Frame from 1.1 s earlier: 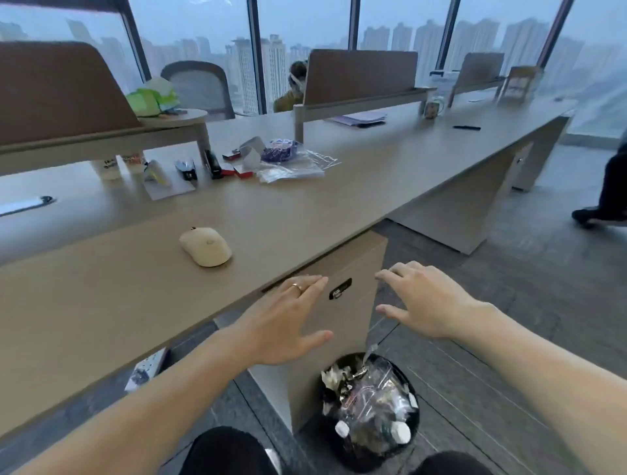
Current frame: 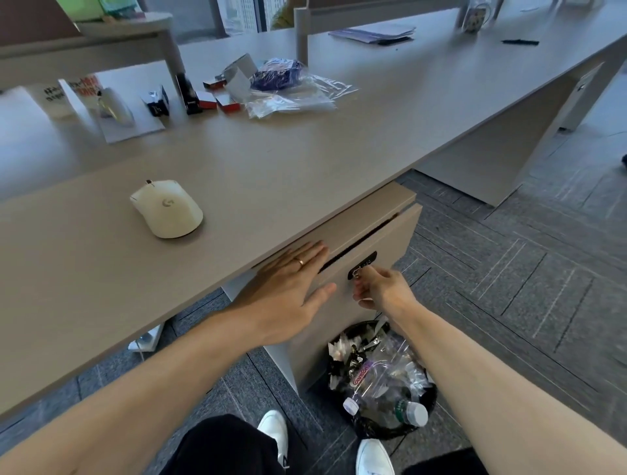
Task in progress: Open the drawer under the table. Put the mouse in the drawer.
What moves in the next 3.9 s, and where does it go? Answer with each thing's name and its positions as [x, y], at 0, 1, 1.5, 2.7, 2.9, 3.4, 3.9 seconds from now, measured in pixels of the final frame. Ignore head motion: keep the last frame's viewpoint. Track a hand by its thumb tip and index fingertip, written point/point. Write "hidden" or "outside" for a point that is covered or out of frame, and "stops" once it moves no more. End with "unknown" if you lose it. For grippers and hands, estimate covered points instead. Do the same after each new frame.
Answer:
light wooden drawer with black lock: [359, 271] [427, 337] [405, 309] stops
white computer mouse: [168, 208] [168, 208] [168, 208] [168, 208] [159, 200] [157, 204] [398, 224]
left hand: [335, 283]/[330, 240] [369, 320]/[336, 252] [369, 319]/[335, 252] [59, 279]/[64, 230] [53, 276]/[65, 221] [56, 277]/[66, 226] [258, 354]/[254, 260]
right hand: [362, 270]/[356, 282] [482, 372]/[469, 383] [498, 366]/[482, 375] [115, 219]/[138, 161] [119, 216]/[137, 171] [134, 214]/[131, 186] [377, 246]/[382, 192]

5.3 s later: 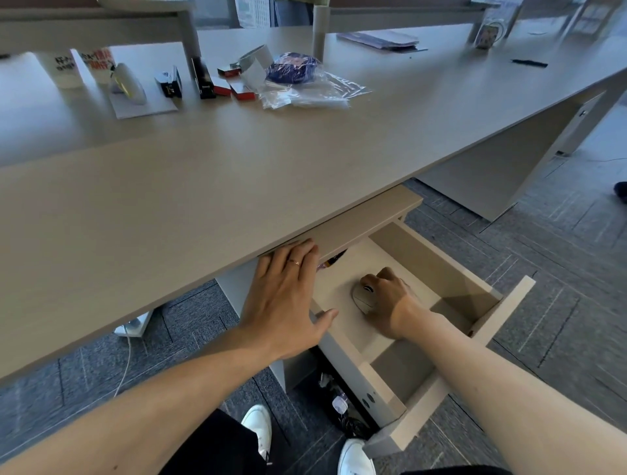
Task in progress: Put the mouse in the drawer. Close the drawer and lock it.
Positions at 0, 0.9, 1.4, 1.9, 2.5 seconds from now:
light wooden drawer with black lock: [426, 348] [420, 342] [384, 306] [359, 269] [354, 263]
white computer mouse: [370, 298] [388, 319] [388, 319] hidden hidden
left hand: [337, 311]/[314, 250] [357, 311]/[318, 240] [354, 294]/[320, 244] [322, 280]/[316, 252] [298, 283]/[316, 253]
right hand: [367, 314]/[362, 281] [468, 322]/[522, 311] [430, 278]/[444, 265] [379, 243]/[401, 230] [366, 259]/[390, 232]

